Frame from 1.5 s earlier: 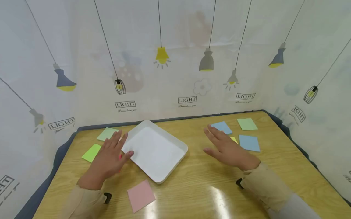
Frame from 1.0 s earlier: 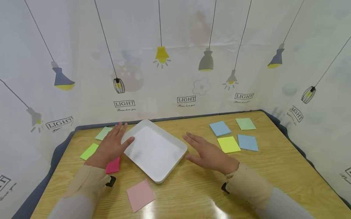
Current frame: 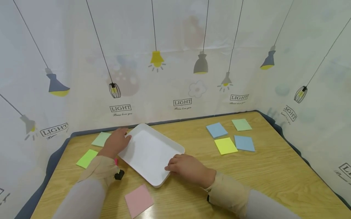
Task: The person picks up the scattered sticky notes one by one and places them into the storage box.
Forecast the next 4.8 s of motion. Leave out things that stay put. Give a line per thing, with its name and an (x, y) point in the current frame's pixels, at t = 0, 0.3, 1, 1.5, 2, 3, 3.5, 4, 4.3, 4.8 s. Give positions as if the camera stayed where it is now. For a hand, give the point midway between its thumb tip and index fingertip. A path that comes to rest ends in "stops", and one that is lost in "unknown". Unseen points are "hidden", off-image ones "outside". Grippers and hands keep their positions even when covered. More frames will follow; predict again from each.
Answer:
white rectangular storage tray: (151, 154) (151, 154) (154, 156) (158, 157) (164, 157) (172, 156) (180, 152) (183, 150) stops
left hand: (132, 132) (130, 133) (131, 140) (134, 143) (138, 147) (142, 151) (149, 148) stops
right hand: (170, 168) (172, 170) (181, 168) (190, 166) (197, 162) (200, 146) (205, 139) (207, 137) (207, 135) (205, 134)

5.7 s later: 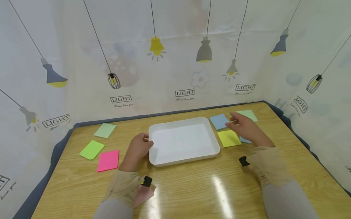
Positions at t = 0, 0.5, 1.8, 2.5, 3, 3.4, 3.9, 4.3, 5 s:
light blue sticky note pad: (246, 140) (246, 140) (252, 140) (242, 125) (205, 118) (180, 128) (166, 136) (159, 140) (159, 142)
right hand: (225, 118) (240, 129) (248, 130) (242, 116) (209, 111) (186, 121) (171, 129) (166, 133) (166, 136)

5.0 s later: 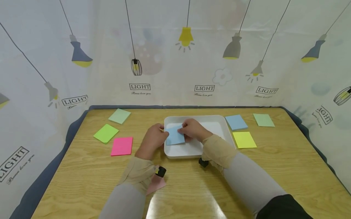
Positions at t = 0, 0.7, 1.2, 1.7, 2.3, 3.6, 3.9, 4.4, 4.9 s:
right hand: (181, 131) (181, 130) (182, 127) (206, 115) (248, 112) (259, 120) (260, 119) (265, 119) (266, 111)

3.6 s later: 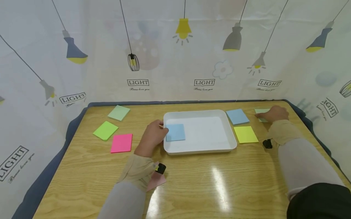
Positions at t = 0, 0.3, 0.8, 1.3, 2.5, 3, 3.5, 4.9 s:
pale green sticky note pad: (264, 114) (264, 114) (265, 115) (268, 110) (207, 114) (182, 125) (176, 131) (175, 131)
right hand: (261, 114) (262, 114) (267, 113) (268, 105) (210, 110) (187, 122) (182, 126) (181, 127)

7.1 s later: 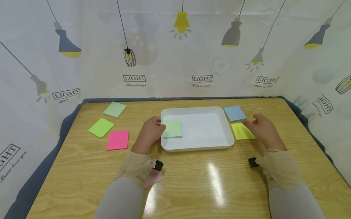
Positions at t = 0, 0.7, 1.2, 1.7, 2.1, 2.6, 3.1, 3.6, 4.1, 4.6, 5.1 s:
yellow sticky note pad: (242, 131) (241, 130) (244, 131) (245, 132) (245, 133) (244, 133) (244, 131) (245, 131) (245, 124) (232, 112) (205, 109)
right hand: (245, 117) (236, 128) (239, 131) (243, 130) (243, 131) (243, 130) (244, 124) (244, 124) (244, 116) (231, 104) (208, 101)

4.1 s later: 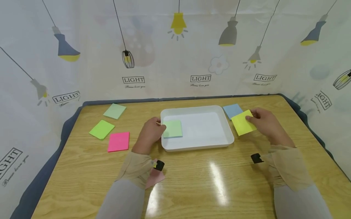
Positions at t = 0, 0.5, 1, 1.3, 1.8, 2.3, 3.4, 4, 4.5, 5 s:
yellow sticky note pad: (244, 122) (230, 110) (204, 108) (190, 110) (177, 124) (172, 126) stops
right hand: (243, 115) (230, 103) (207, 101) (195, 105) (182, 118) (179, 120) (179, 122) (186, 114) (216, 97) (227, 101)

